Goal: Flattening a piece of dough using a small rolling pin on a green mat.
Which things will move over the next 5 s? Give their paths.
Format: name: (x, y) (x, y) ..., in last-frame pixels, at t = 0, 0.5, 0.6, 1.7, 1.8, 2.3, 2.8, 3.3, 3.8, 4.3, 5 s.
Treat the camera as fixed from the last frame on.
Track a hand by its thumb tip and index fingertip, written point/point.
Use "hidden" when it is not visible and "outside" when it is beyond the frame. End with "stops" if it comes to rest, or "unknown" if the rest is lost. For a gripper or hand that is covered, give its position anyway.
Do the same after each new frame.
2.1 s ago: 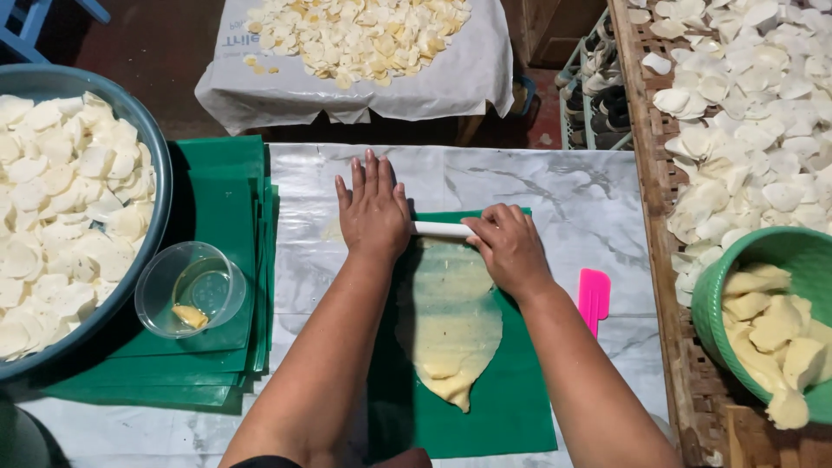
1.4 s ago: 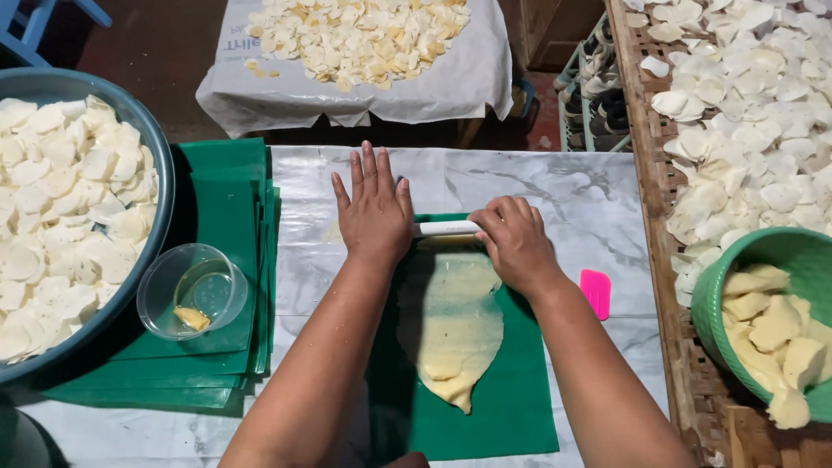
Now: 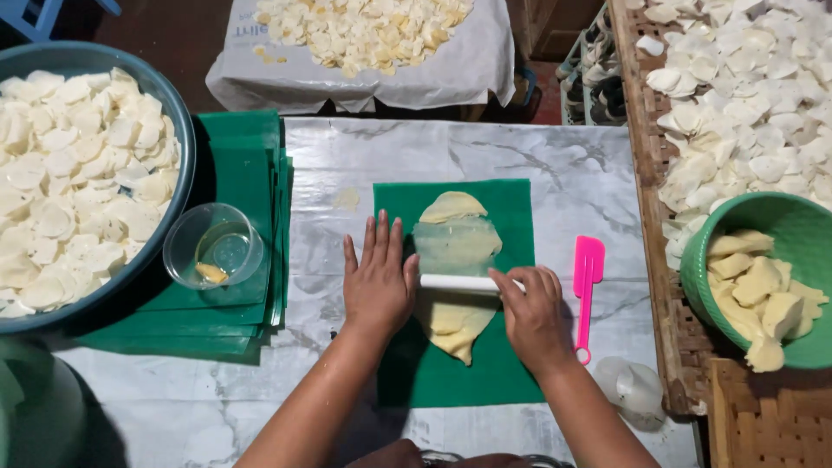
white rolling pin: (438, 282) (437, 288) (436, 284) (438, 315) (438, 312) (431, 309) (439, 314) (440, 311) (439, 310) (433, 328) (436, 336)
left hand: (418, 258)/(398, 222) (407, 233)/(390, 199) (408, 230)/(391, 197) (409, 310)/(397, 271) (411, 311)/(398, 274) (397, 282)/(382, 245) (407, 270)/(391, 233) (410, 277)/(394, 239) (405, 282)/(394, 242) (399, 295)/(384, 259) (410, 297)/(393, 259)
right hand: (502, 295)/(491, 275) (474, 262)/(496, 226) (474, 254)/(495, 219) (486, 325)/(494, 290) (494, 322)/(491, 300) (470, 307)/(492, 271) (484, 284)/(498, 247) (484, 289)/(503, 252) (482, 287)/(489, 254) (501, 340)/(481, 322) (472, 328)/(487, 289)

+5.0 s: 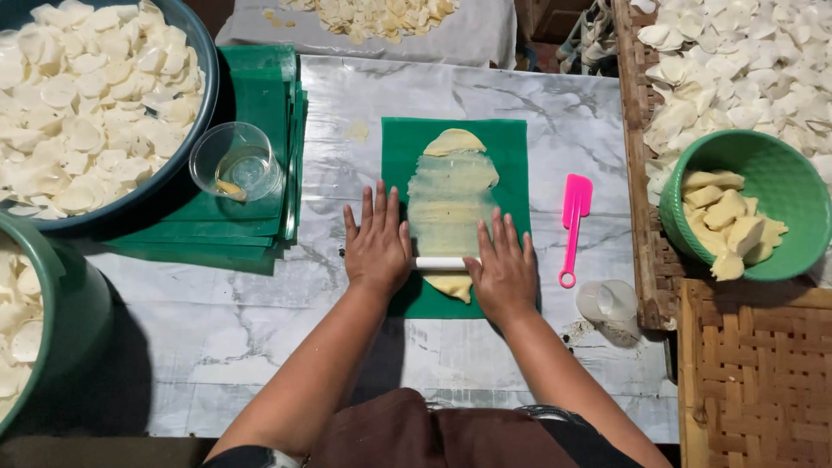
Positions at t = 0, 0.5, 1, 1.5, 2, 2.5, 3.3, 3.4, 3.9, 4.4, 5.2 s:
white rolling pin: (430, 263) (435, 280) (429, 267) (430, 249) (433, 285) (434, 292) (435, 290) (434, 299) (431, 287) (432, 287) (436, 317)
left hand: (408, 225)/(394, 191) (408, 251)/(397, 217) (406, 228)/(394, 192) (407, 188)/(392, 157) (403, 278)/(392, 242) (405, 285)/(393, 251) (409, 279)/(396, 244) (409, 286)/(396, 252) (404, 259)/(391, 226) (403, 257)/(389, 223) (406, 323)/(399, 291)
right hand: (464, 257)/(479, 222) (478, 292)/(478, 261) (462, 257)/(484, 224) (467, 210)/(490, 174) (473, 297)/(483, 262) (478, 302)/(477, 271) (478, 301)/(479, 282) (478, 310)/(478, 286) (465, 276)/(479, 242) (461, 267)/(480, 232) (478, 333)/(476, 301)

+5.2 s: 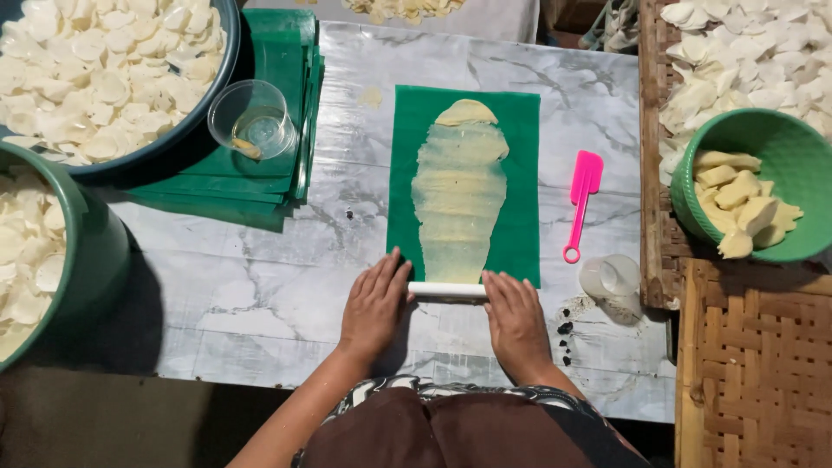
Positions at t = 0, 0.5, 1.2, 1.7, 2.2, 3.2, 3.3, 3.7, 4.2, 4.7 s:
white rolling pin: (443, 290) (452, 265) (450, 205) (451, 187) (446, 208) (451, 161) (451, 154) (450, 142) (450, 149) (449, 140)
left hand: (413, 295)/(409, 263) (418, 262)/(408, 227) (413, 166)/(407, 128) (419, 148)/(406, 117) (416, 208)/(406, 172) (421, 156)/(409, 125) (420, 140)/(408, 111) (425, 100)/(409, 73) (422, 118)/(407, 93) (418, 100)/(406, 74)
right hand: (484, 307)/(483, 276) (481, 277)/(495, 242) (505, 179)/(514, 157) (476, 156)/(495, 126) (467, 224)/(492, 186) (470, 165)/(499, 132) (470, 149)/(498, 119) (470, 103)/(497, 80) (475, 132)/(504, 104) (474, 105)/(501, 87)

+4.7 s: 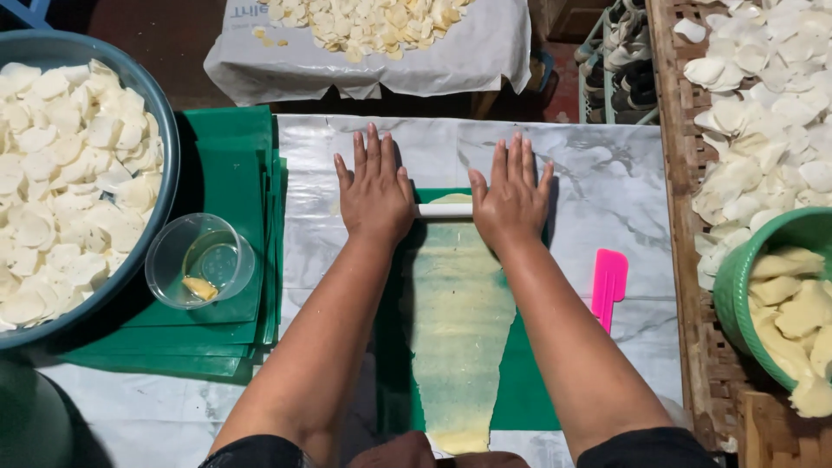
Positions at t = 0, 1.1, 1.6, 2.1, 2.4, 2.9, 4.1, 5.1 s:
white rolling pin: (443, 211) (445, 224) (459, 298) (456, 266) (460, 296) (460, 318) (473, 432) outside
pink spatula: (607, 299) (607, 299) (607, 299) (607, 299) (607, 299) (607, 299) (583, 265) (528, 415)
left hand: (404, 170)/(387, 136) (407, 212)/(388, 179) (424, 309)/(410, 269) (426, 244)/(411, 208) (421, 302)/(412, 271) (426, 309)/(415, 267) (432, 399)/(444, 386) (447, 434)/(461, 415)
right hand: (470, 171)/(500, 143) (473, 225)/(495, 186) (484, 331)/(507, 287) (479, 253)/(501, 210) (487, 316)/(509, 274) (491, 310)/(511, 270) (584, 264)/(597, 236) (522, 403)/(509, 396)

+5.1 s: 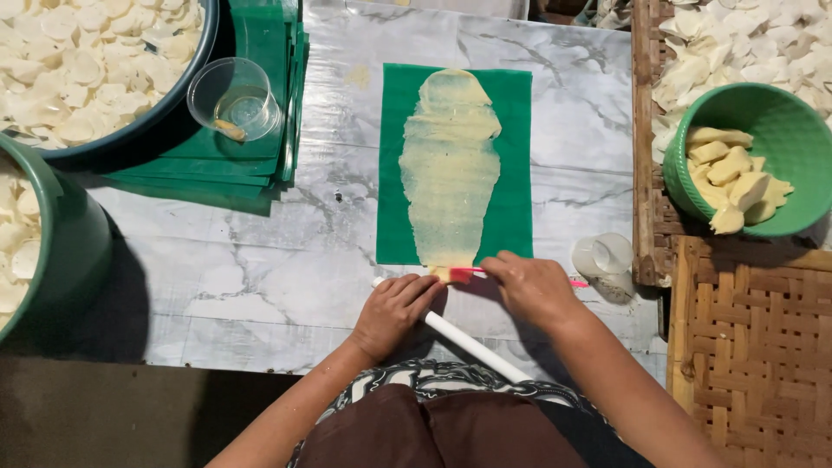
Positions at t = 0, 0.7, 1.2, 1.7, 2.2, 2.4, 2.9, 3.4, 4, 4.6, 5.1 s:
white rolling pin: (455, 334) (478, 314) (415, 190) (414, 180) (423, 227) (423, 232) (412, 215) (414, 208) (411, 217) (404, 208) (409, 191)
pink spatula: (501, 274) (542, 265) (550, 249) (549, 237) (553, 243) stops
small dough scrap: (441, 274) (455, 279) (414, 235) (409, 227) stops
left hand: (429, 299)/(443, 283) (439, 283)/(443, 278) (402, 234)/(398, 229) (407, 220)/(397, 214) (379, 248)/(389, 224) (386, 242)/(397, 212) (391, 184)/(384, 148) (392, 167)/(382, 133) (390, 229)/(387, 191) (389, 203)/(377, 166) (391, 166)/(376, 131)
right hand: (497, 279)/(487, 274) (537, 269)/(537, 269) (548, 256)/(548, 244) (545, 256)/(558, 222) (456, 256)/(445, 202) (455, 242)/(441, 217) (433, 196)/(465, 164) (436, 184)/(464, 151) (443, 234)/(451, 200) (431, 197)/(449, 166) (431, 154)/(453, 121)

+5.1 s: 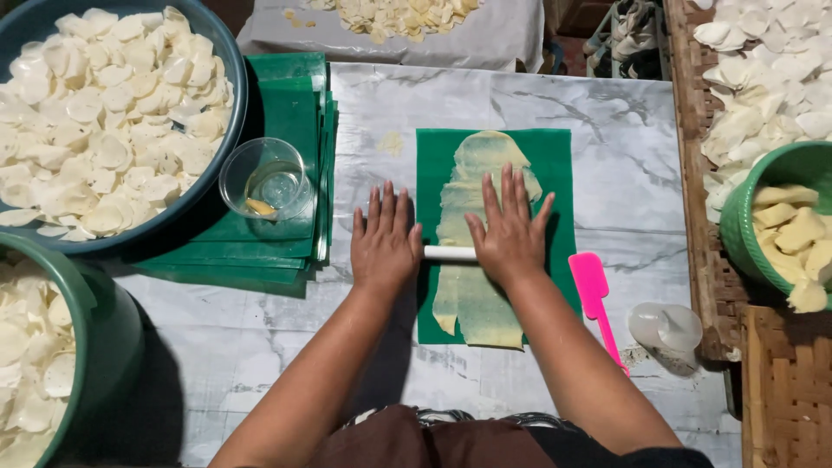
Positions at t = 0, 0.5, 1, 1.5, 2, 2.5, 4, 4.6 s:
white rolling pin: (442, 252) (434, 260) (439, 279) (448, 276) (450, 278) (441, 294) (480, 240) (449, 247)
thick yellow dough chunk: hidden hidden hidden (828, 252) outside (501, 227) (434, 250) (434, 250)
left hand: (422, 227)/(404, 191) (412, 245)/(404, 210) (414, 286)/(409, 252) (413, 283)/(408, 254) (414, 284)/(413, 260) (408, 301)/(402, 282) (434, 287)/(413, 251) (408, 216)/(391, 181)
right hand: (464, 215)/(484, 178) (462, 235)/(482, 200) (483, 275)/(476, 258) (792, 235)/(806, 264) outside (498, 229)/(513, 203) (509, 269)/(518, 250) (471, 228)/(490, 234)

